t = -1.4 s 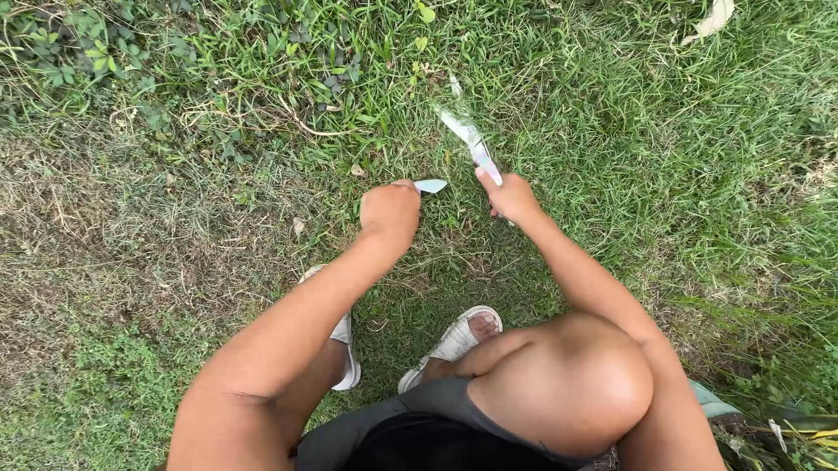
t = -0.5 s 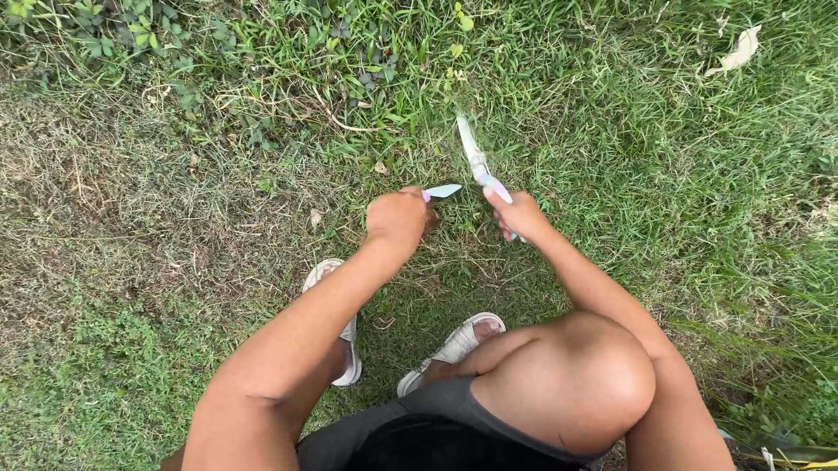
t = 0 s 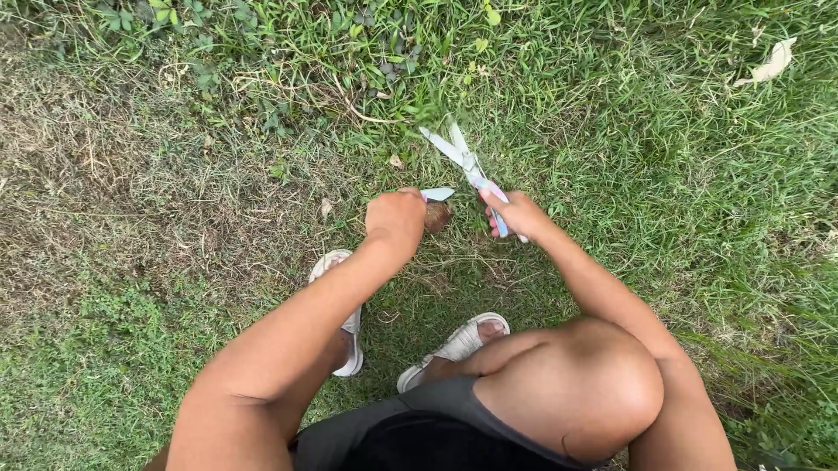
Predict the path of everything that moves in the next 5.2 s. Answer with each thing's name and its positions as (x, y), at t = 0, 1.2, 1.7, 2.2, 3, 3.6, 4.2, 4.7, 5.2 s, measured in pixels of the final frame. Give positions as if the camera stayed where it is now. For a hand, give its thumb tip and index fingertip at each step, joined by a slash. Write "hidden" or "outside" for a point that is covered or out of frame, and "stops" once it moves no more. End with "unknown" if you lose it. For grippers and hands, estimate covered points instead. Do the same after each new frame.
silver grass shears: (475, 174) (484, 179) (554, 220) (534, 198) (529, 174) (532, 169) (538, 211) (554, 218) (541, 240)
small trowel with purple handle: (435, 194) (436, 194) (497, 146) (481, 177) (478, 179) (480, 179) (481, 179) (516, 188) (513, 191)
left hand: (401, 219)/(400, 193) (404, 220)/(403, 205) (458, 158)/(458, 146) (448, 187)/(447, 172) (444, 195)/(445, 171) (446, 192)/(445, 175) (447, 190)/(445, 179) (479, 202)/(478, 187) (477, 202)/(478, 187)
right hand: (482, 191)/(488, 213) (495, 218)/(509, 234) (552, 257)/(549, 269) (527, 224)/(521, 244) (527, 203)/(522, 224) (527, 202)/(525, 221) (527, 248)/(531, 264) (543, 250)/(535, 269) (534, 274)/(529, 290)

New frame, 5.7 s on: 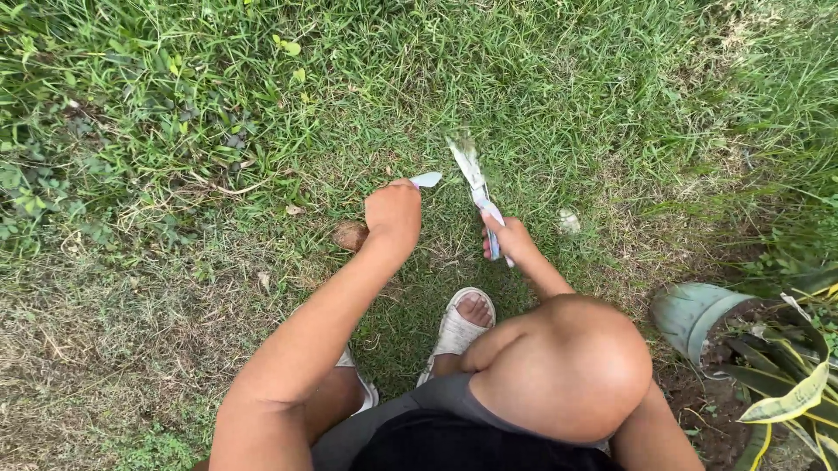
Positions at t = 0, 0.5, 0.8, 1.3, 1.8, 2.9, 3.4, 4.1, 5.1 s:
silver grass shears: (479, 194) (490, 211) (508, 239) (480, 213) (473, 213) (488, 262) (484, 218) (490, 223) (481, 185)
small trowel with purple handle: (424, 179) (429, 173) (450, 165) (420, 229) (403, 202) hidden (416, 211) (429, 191) (429, 187)
left hand: (400, 203)/(390, 187) (399, 190)/(396, 186) (420, 170)/(415, 171) (391, 236)/(389, 227) (374, 222)/(369, 206) (375, 226)/(379, 219) (388, 230)/(390, 225) (398, 206)/(399, 203) (397, 207)/(398, 203)
right hand: (485, 214)/(484, 234) (494, 244)/(498, 257) (502, 277)/(502, 283) (475, 246)/(477, 259) (474, 242)/(474, 258) (484, 293)/(481, 289) (484, 248)/(486, 262) (496, 255)/(495, 275) (482, 219)/(487, 232)

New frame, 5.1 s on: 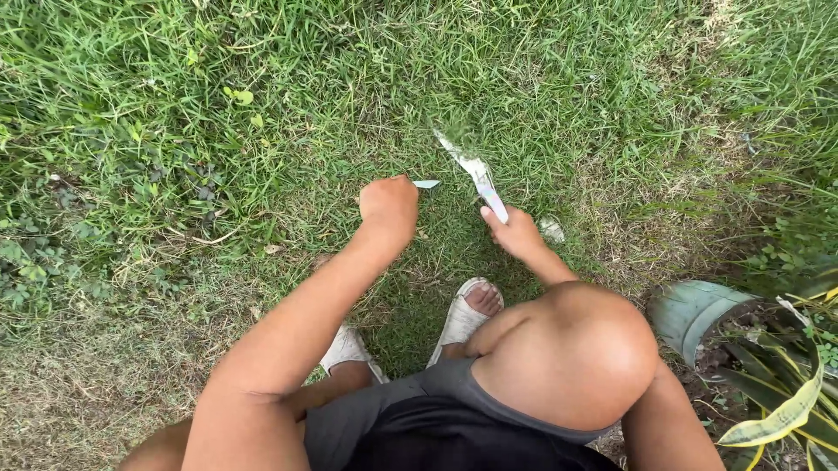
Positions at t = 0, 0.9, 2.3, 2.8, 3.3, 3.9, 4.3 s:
silver grass shears: (479, 175) (496, 205) (579, 277) (561, 245) (562, 237) (550, 209) (543, 244)
small trowel with purple handle: (424, 184) (434, 185) (493, 209) (515, 223) (522, 214) (517, 208) (506, 197)
left hand: (395, 210)/(395, 204) (401, 209)/(403, 203) (462, 221)/(460, 203) (484, 232)/(481, 217) (487, 224)/(485, 211) (477, 218)/(476, 204) (474, 208)/(468, 198)
right hand: (484, 210)/(493, 223) (502, 245)/(510, 247) (533, 355)/(530, 338) (554, 268)/(542, 278) (552, 267)/(543, 281) (545, 233)/(539, 258) (545, 272)/(533, 282)

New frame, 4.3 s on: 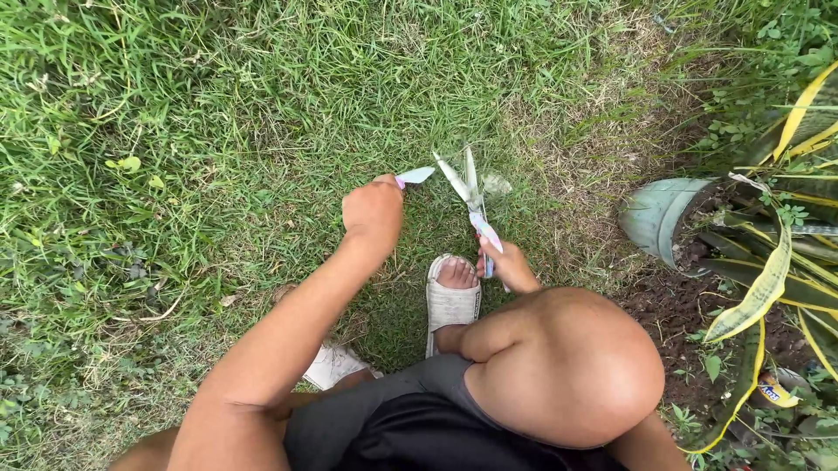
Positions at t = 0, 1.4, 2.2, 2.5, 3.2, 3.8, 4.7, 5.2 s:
silver grass shears: (475, 208) (463, 159) (480, 163) (471, 121) (461, 151) (468, 158) (430, 140) (431, 149)
small trowel with purple handle: (414, 175) (411, 163) (407, 152) (409, 152) (405, 153) (391, 164) (363, 174) (368, 168)
left hand: (386, 196)/(378, 188) (380, 189)/(373, 176) (381, 179)/(371, 163) (382, 181)/(372, 164) (378, 183)/(368, 169) (368, 192)/(357, 180) (341, 202)/(326, 189) (348, 194)/(336, 189)
right hand: (484, 235)/(479, 248) (461, 189)/(463, 207) (479, 193)/(477, 209) (469, 148)/(473, 171) (464, 194)/(464, 194) (470, 195)/(475, 205) (432, 175)/(447, 193) (438, 188)/(450, 200)

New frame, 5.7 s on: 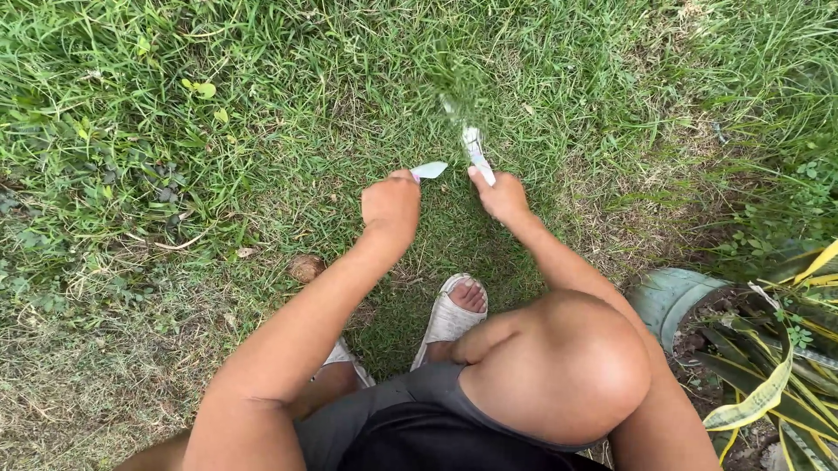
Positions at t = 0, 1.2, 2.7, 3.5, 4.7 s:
silver grass shears: (471, 139) (492, 189) (530, 181) (517, 201) (475, 165)
small trowel with purple handle: (427, 170) (413, 174) (444, 87) (417, 148) (407, 195)
left hand: (401, 192)/(391, 182) (389, 197)/(378, 181) (412, 113)/(406, 113) (382, 182)/(377, 173) (394, 222)/(384, 210)
right hand: (472, 170)/(484, 193) (500, 232)/(504, 239) (529, 229)/(527, 232) (523, 254)/(524, 251) (484, 201)/(496, 221)

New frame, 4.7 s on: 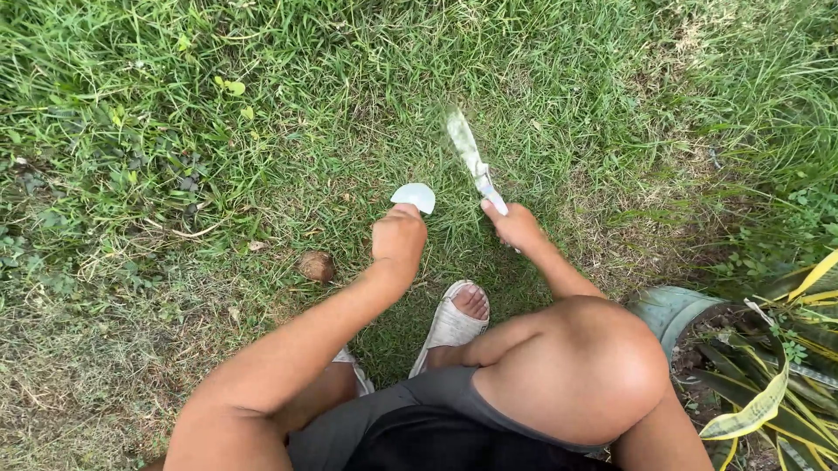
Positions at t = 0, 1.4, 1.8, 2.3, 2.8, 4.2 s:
silver grass shears: (479, 171) (474, 176) (459, 161) (460, 145) (477, 180) (504, 180)
small trowel with purple handle: (412, 198) (409, 186) (406, 185) (411, 184) (409, 185) (423, 140)
left hand: (397, 223)/(389, 211) (387, 208)/(378, 194) (384, 211)/(375, 194) (385, 208)/(375, 195) (384, 211)/(374, 197) (391, 162)/(388, 162)
right hand: (486, 208)/(497, 228) (478, 206)/(485, 223) (464, 195)/(476, 214) (465, 178)/(477, 198) (485, 214)/(490, 223) (504, 216)/(506, 225)

